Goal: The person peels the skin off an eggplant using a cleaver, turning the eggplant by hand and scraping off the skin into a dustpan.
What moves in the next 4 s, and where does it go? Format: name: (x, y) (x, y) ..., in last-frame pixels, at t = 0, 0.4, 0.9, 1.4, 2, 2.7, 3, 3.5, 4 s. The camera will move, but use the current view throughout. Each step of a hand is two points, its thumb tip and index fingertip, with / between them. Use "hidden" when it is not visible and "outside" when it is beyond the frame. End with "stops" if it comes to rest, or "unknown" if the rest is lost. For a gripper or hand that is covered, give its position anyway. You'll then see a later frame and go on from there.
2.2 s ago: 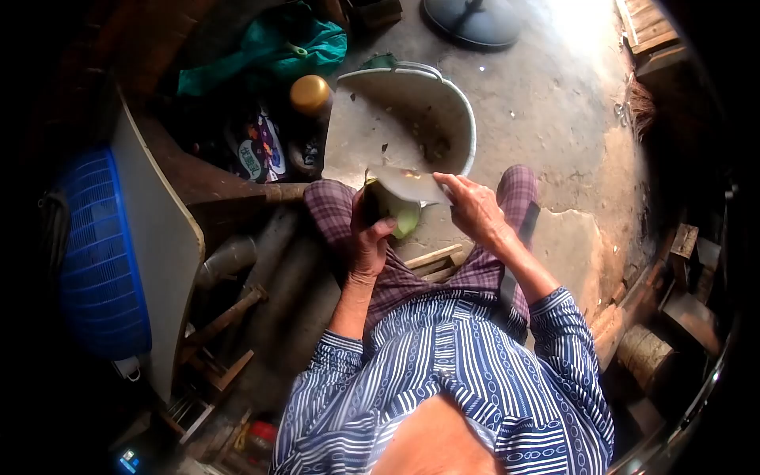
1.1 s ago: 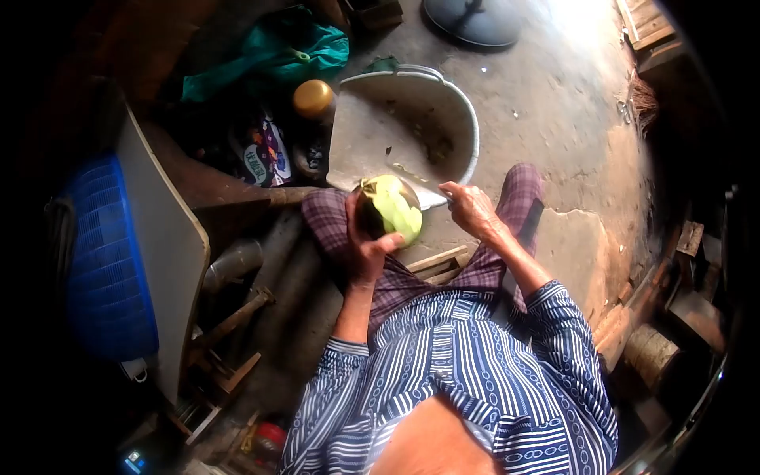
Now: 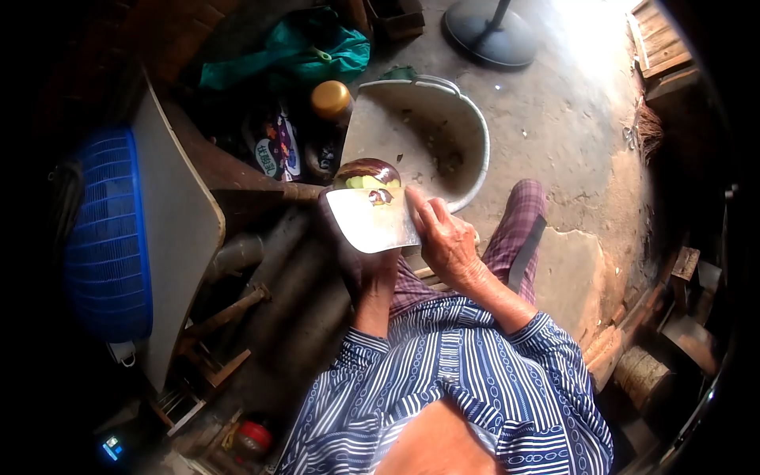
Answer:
round eggplant: (366, 184) (361, 186) (362, 196) (365, 186) (380, 181) (383, 199) (385, 184) (393, 211) (387, 183)
steel cleaver: (374, 220) (383, 209) (405, 187) (388, 207) (385, 218) (425, 173) (383, 224) (424, 176) (396, 212)
left hand: (380, 212)/(355, 192) (344, 220)/(360, 184) (349, 217)/(353, 182) (374, 207)/(352, 184) (381, 212)/(358, 187) (375, 224)/(371, 184) (381, 225)/(366, 202) (384, 235)/(382, 192) (391, 205)/(364, 183)
right hand: (421, 220)/(413, 189) (426, 212)/(419, 184) (444, 202)/(434, 176) (431, 213)/(423, 182) (434, 211)/(423, 182) (461, 188)/(451, 166) (424, 212)/(418, 184) (454, 191)/(443, 171) (437, 211)/(428, 183)

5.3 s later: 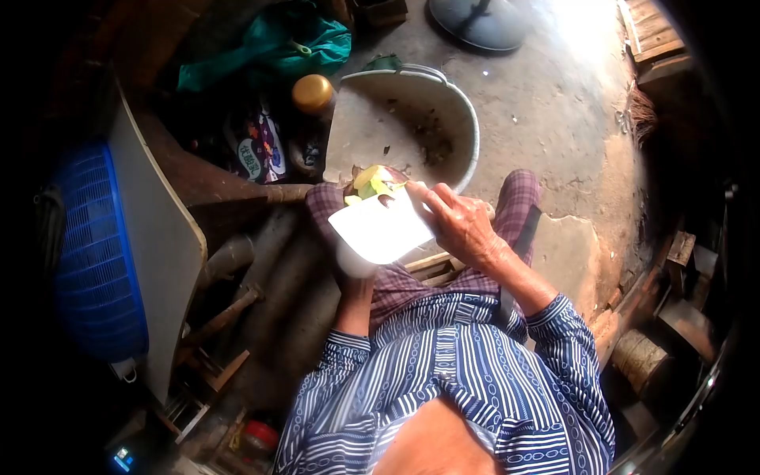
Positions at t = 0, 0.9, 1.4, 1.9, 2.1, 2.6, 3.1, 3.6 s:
round eggplant: (376, 185) (383, 184) (385, 184) (382, 188) (381, 192) (382, 188) (384, 187) (375, 207)
steel cleaver: (382, 227) (383, 221) (384, 231) (386, 237) (386, 245) (394, 220) (385, 229) (423, 168)
left hand: (375, 218)/(363, 199) (396, 222)/(365, 186) (374, 222)/(354, 191) (368, 225)/(361, 209) (370, 235)/(362, 222) (369, 199)/(354, 180) (370, 216)/(359, 190) (380, 237)/(355, 183)
right hand: (421, 211)/(413, 184) (427, 206)/(418, 178) (429, 213)/(419, 184) (427, 217)/(419, 188) (429, 223)/(418, 192) (432, 206)/(427, 180) (424, 214)/(418, 184) (455, 191)/(443, 165)

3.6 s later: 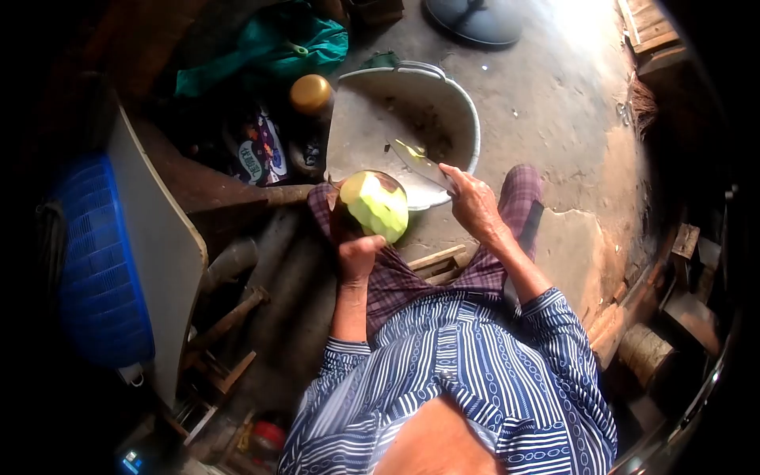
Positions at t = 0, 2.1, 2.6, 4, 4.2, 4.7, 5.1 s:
round eggplant: (373, 208) (388, 226) (367, 196) (378, 192) (377, 193) (385, 189) (391, 208)
steel cleaver: (422, 166) (402, 193) (382, 254) (393, 238) (404, 212) (396, 231) (428, 163)
left hand: (378, 238)/(352, 184) (389, 233)/(359, 189) (351, 236)/(366, 209) (382, 225)/(366, 212) (365, 219)/(379, 194) (360, 221)/(381, 190) (356, 225)/(386, 183)
right hand: (454, 188)/(442, 163) (435, 188)/(429, 163) (428, 229)/(416, 199) (429, 209)/(419, 181) (439, 192)/(430, 170) (432, 208)/(421, 180) (457, 178)/(445, 157)

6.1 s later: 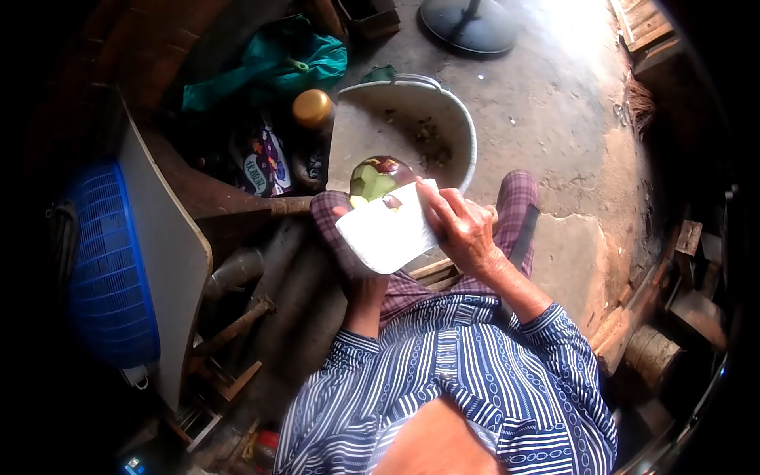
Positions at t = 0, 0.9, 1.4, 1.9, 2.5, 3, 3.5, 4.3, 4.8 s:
round eggplant: (381, 183) (370, 212) (370, 189) (375, 193) (379, 203) (390, 217) (385, 209) (396, 226) (391, 195)
steel cleaver: (387, 230) (400, 180) (379, 223) (387, 228) (406, 210) (423, 182) (408, 212) (415, 202) (396, 231)
left hand: (384, 223)/(360, 196) (348, 218)/(359, 189) (388, 216)/(374, 199) (362, 213)/(367, 202) (367, 210)/(381, 192) (369, 219)/(385, 189) (365, 212)/(379, 185) (386, 223)/(390, 187) (393, 208)/(384, 180)
right hand: (429, 211)/(424, 182) (430, 187)/(419, 167) (416, 202)/(407, 180) (425, 207)/(414, 184) (444, 201)/(430, 181) (456, 187)/(444, 173) (440, 200)/(430, 182) (447, 194)/(434, 176) (435, 213)/(423, 188)

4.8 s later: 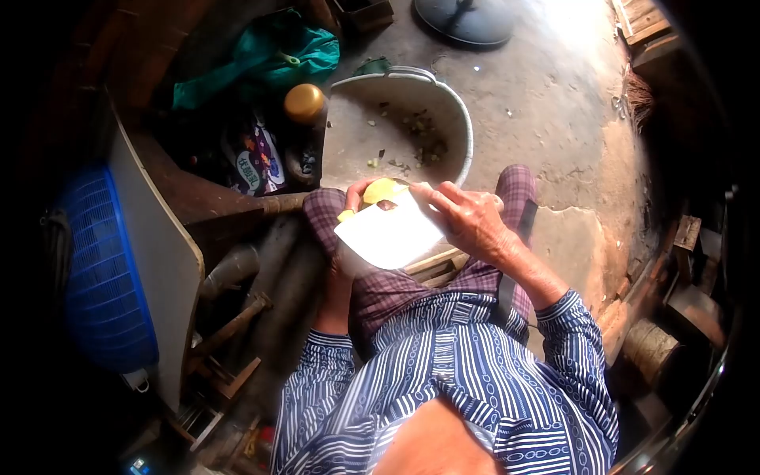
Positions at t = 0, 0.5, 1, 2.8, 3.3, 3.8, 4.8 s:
round eggplant: (384, 195) (384, 217) (373, 187) (379, 217) (369, 188) (367, 192) (380, 213)
steel cleaver: (389, 232) (422, 175) (381, 249) (411, 167) (376, 228) (379, 226) (412, 173)
left hand: (386, 209)/(376, 178) (393, 243)/(373, 185) (389, 229)/(374, 208) (340, 214)/(378, 192) (388, 224)/(359, 203) (392, 220)/(354, 198) (351, 218)/(368, 190)
right hand: (430, 212)/(416, 187) (464, 191)/(450, 176) (423, 230)/(415, 200) (443, 174)/(435, 153) (416, 209)/(409, 186) (415, 205)/(408, 185) (448, 182)/(435, 166)

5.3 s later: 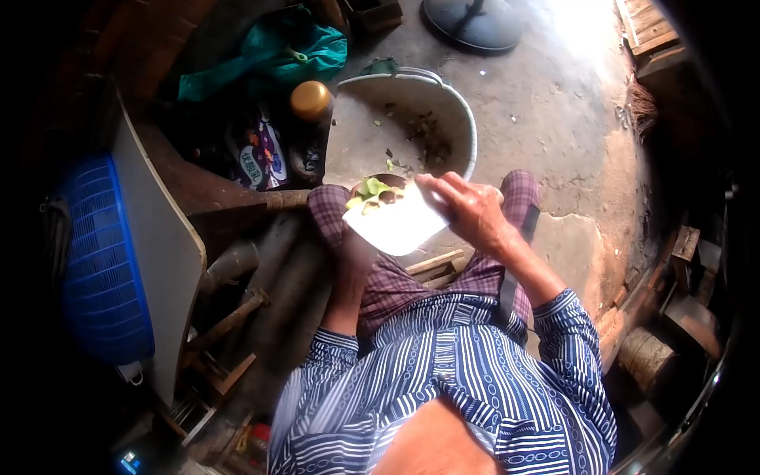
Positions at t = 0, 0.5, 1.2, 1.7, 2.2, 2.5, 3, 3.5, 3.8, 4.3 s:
round eggplant: (380, 192) (381, 194) (381, 191) (390, 221) (383, 207) (398, 228) (402, 230) (388, 211) (403, 242) (419, 211)
steel cleaver: (395, 221) (386, 240) (389, 235) (419, 185) (404, 243) (421, 195) (419, 189) (402, 247) (417, 194) (436, 147)
left hand: (364, 211)/(370, 191) (367, 197)/(373, 180) (366, 218)/(372, 203) (365, 229)/(382, 195) (356, 229)/(381, 194) (374, 236)/(391, 193) (388, 240)/(395, 189) (376, 211)/(389, 189) (389, 258)/(403, 205) (404, 225)/(401, 176)
right hand: (432, 198)/(425, 179) (427, 213)/(414, 188) (431, 212)/(420, 188) (454, 196)/(439, 177) (436, 218)/(424, 195) (458, 199)/(440, 180) (455, 195)/(443, 178) (438, 224)/(426, 197) (456, 194)/(443, 181) (427, 185)/(426, 179)

